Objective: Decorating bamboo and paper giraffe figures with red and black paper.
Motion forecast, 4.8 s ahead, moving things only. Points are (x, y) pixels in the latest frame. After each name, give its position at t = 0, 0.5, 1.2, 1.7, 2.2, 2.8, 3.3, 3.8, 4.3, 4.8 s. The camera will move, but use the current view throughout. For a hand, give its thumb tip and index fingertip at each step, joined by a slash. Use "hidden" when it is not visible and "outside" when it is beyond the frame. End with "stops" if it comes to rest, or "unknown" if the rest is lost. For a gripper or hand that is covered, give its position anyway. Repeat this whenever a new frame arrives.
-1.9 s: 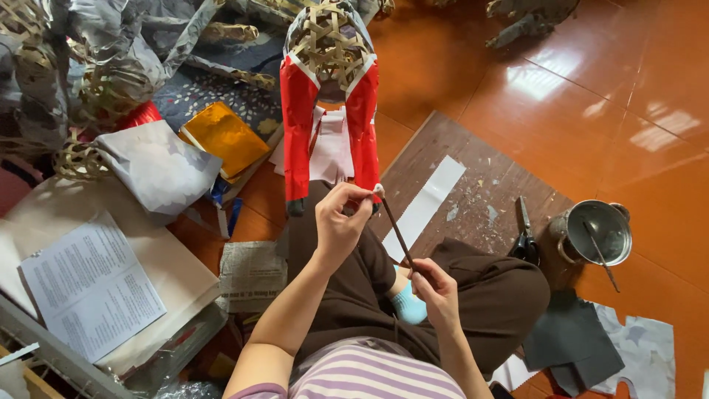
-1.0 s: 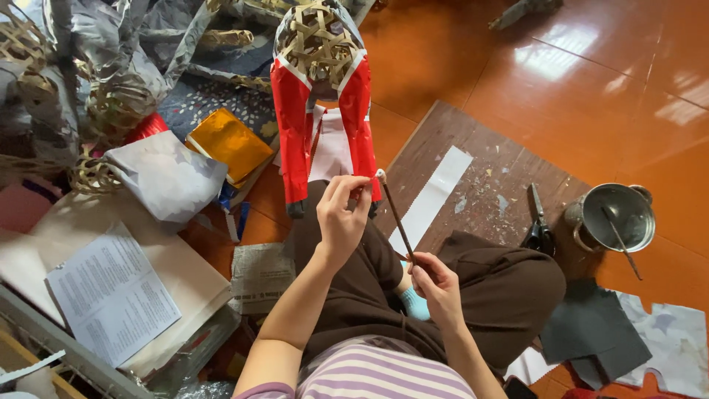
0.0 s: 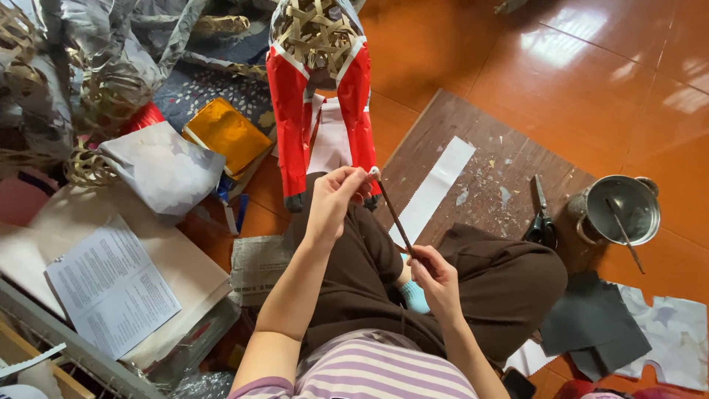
thin glue stick: (394, 216) (393, 219) (394, 214) (392, 218) (391, 232) (391, 223) (385, 227) (388, 231) (396, 217) (396, 217)
left hand: (360, 172)/(370, 176) (361, 179)/(364, 181) (374, 189)/(371, 185) (379, 192)/(375, 189) (370, 191)/(370, 189) (375, 189)/(375, 184) (358, 186)/(362, 180) (365, 191)/(365, 194) (376, 181)/(369, 173) (375, 184)/(367, 177)
right hand: (413, 263)/(409, 250) (411, 265)/(408, 252) (411, 263)/(407, 250) (406, 264)/(400, 247) (405, 260)/(389, 261) (403, 259)/(396, 247) (406, 261)/(402, 248) (417, 266)/(412, 252) (410, 257)/(403, 248) (413, 258)/(412, 245)

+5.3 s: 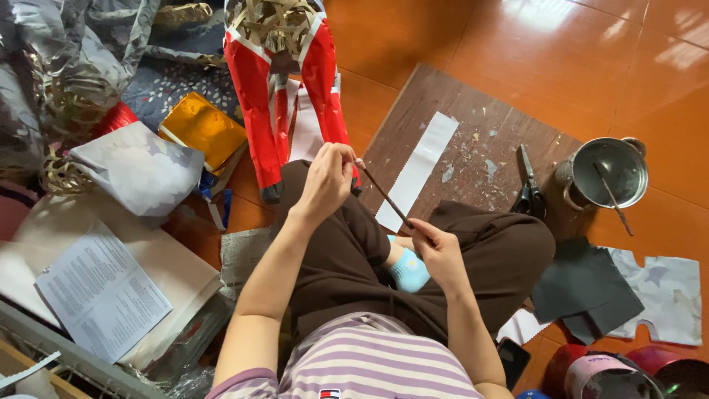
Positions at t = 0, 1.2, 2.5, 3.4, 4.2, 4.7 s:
thin glue stick: (385, 196) (440, 195) (590, 208) (428, 139) (435, 222) (481, 221)
thin glue stick: (613, 199) (613, 199) (601, 208) (431, 138) (438, 222) (488, 222)
red paper strip with white back: (417, 171) (429, 169) (429, 164) (412, 155) (417, 145) (414, 144)
left hand: (350, 162)/(347, 158) (404, 208)/(395, 195) (399, 201)/(403, 204) (397, 208)/(404, 202) (395, 176)/(408, 176) (391, 174)/(404, 174)
right hand: (414, 235)/(410, 223) (448, 223)/(441, 205) (582, 234)/(584, 228) (440, 174)/(448, 149) (439, 267)/(441, 238) (474, 251)/(479, 224)

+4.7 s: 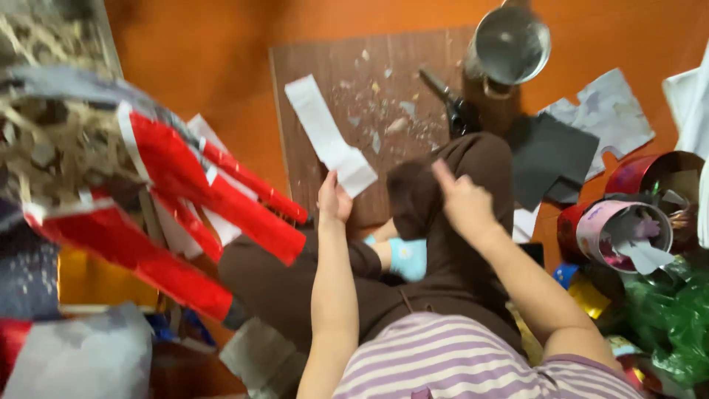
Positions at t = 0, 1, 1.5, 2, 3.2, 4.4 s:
bamboo giraffe figure with red paper legs: (116, 177) (116, 177) (163, 200) (203, 169) (189, 165) (165, 171)
thin glue stick: (432, 179) (521, 108) stops
thin glue stick: (437, 177) (528, 107) stops
red paper strip with white back: (329, 135) (417, 164) (415, 173) (289, 180) (212, 197) (213, 161)
left hand: (333, 169)/(345, 159) (318, 211)/(330, 196) (324, 263)/(277, 234) (282, 229)/(284, 206) (228, 204)/(240, 189) (253, 177)/(199, 158)
right hand: (453, 191)/(439, 164) (453, 172)/(447, 158) (436, 173)/(426, 159) (304, 195)/(295, 192) (204, 246)/(208, 234) (229, 221)/(214, 187)

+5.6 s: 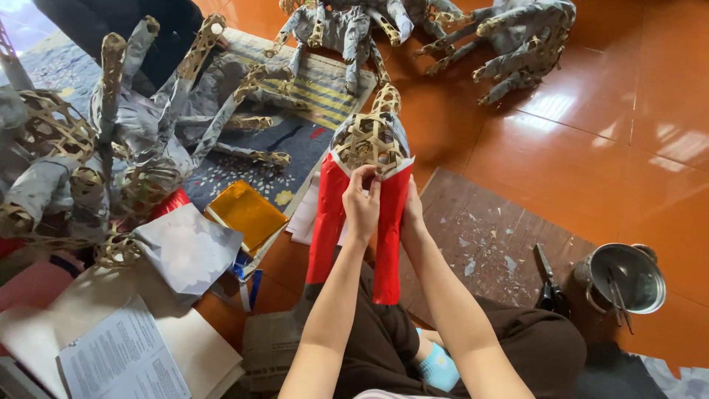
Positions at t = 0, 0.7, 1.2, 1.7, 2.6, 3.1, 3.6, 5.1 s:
bamboo giraffe figure with red paper legs: (368, 172) (366, 168) (362, 181) (359, 168) (348, 159) stops
red paper strip with white back: (393, 186) (393, 184) (392, 192) (383, 182) (376, 164) stops
second red paper strip with white back: hidden hidden hidden hidden hidden (297, 202) (306, 205) (433, 341)
left hand: (377, 176)/(374, 166) (374, 164)/(371, 160) (373, 171)/(371, 167) (340, 201)/(328, 179) (296, 261)/(297, 255) (281, 236)/(282, 225) (300, 229)/(299, 230) (412, 359)/(422, 348)
right hand: (410, 173)/(391, 168) (415, 176)/(416, 154) (418, 156)/(407, 141) (418, 180)/(412, 170) (427, 281)/(429, 263) (527, 303)/(520, 293) (541, 298)/(526, 289) (433, 328)/(422, 317)

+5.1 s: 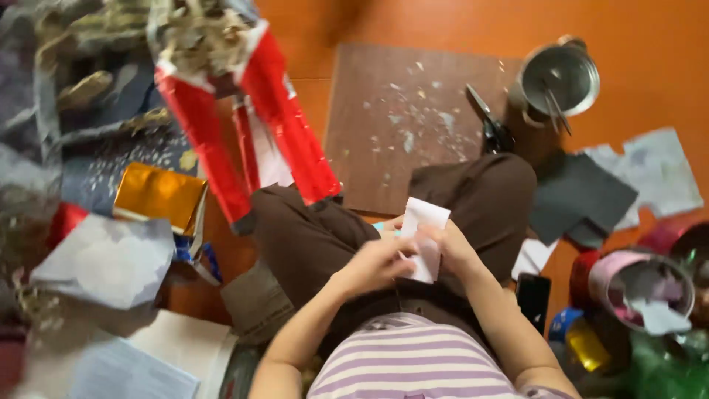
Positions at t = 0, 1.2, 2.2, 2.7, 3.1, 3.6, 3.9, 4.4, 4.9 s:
bamboo giraffe figure with red paper legs: (222, 83) (222, 83) (222, 83) (222, 83) (222, 83) (222, 83) (222, 83) (222, 83) (216, 109)
thin glue stick: (552, 111) (552, 111) (552, 111) (552, 111) (552, 111) (552, 111) (559, 122) (552, 110) (437, 117)
second red paper strip with white back: (423, 238) (394, 236) (381, 251) (392, 231) (337, 284) (277, 325) (281, 320) (244, 298) (244, 298)
black-handled scissors: (490, 122) (490, 122) (483, 123) (472, 129) (468, 134) (457, 134) stops
left hand: (409, 265)/(415, 250) (390, 216)/(375, 184) (385, 224)/(375, 205) (384, 215)/(380, 205) (301, 268)/(301, 253) (254, 282)/(241, 276) (255, 280)/(239, 274) (232, 251)/(223, 246) (302, 235)/(290, 206)
right hand: (419, 226)/(406, 218) (410, 213)/(404, 208) (480, 142)/(490, 118) (472, 151)/(488, 122) (465, 140)/(468, 132) (499, 108)/(505, 103) (569, 129)/(572, 127) (550, 131)/(548, 125) (445, 145)/(440, 134)

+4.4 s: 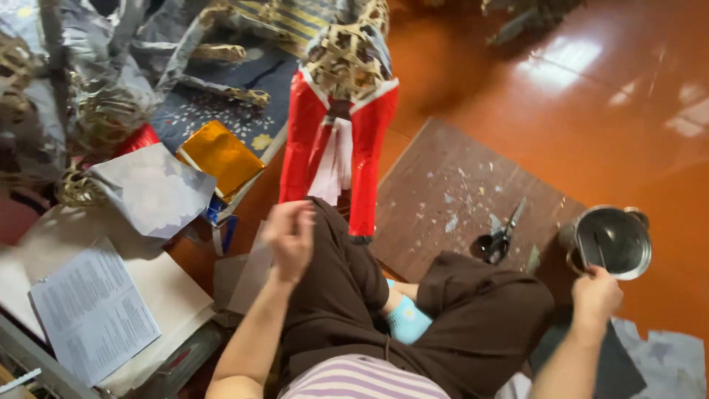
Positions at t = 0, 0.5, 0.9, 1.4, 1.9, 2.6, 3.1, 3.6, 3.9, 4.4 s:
bamboo giraffe figure with red paper legs: (343, 98) (358, 107) (365, 95) (358, 89) (352, 87) (354, 91) (352, 97) (360, 108) (369, 113) (463, 101)
thin glue stick: (599, 253) (512, 199) (408, 157) (411, 150) (552, 221) (602, 250) stops
left hand: (305, 208)/(302, 200) (366, 226)/(363, 203) (401, 128)/(410, 104) (401, 109)/(406, 88) (384, 84)/(399, 55) (366, 184)/(358, 162) (374, 196)/(364, 170) (376, 209)/(357, 175) (312, 195)/(289, 167) (377, 220)/(378, 184)
right hand: (589, 273)/(589, 267) (502, 228)/(501, 219) (403, 190)/(402, 184) (403, 188)/(398, 182) (554, 217)/(552, 213) (444, 160)/(432, 143) (395, 99)/(399, 82) (413, 83)/(414, 77) (389, 213)/(403, 185) (407, 238)/(442, 204)

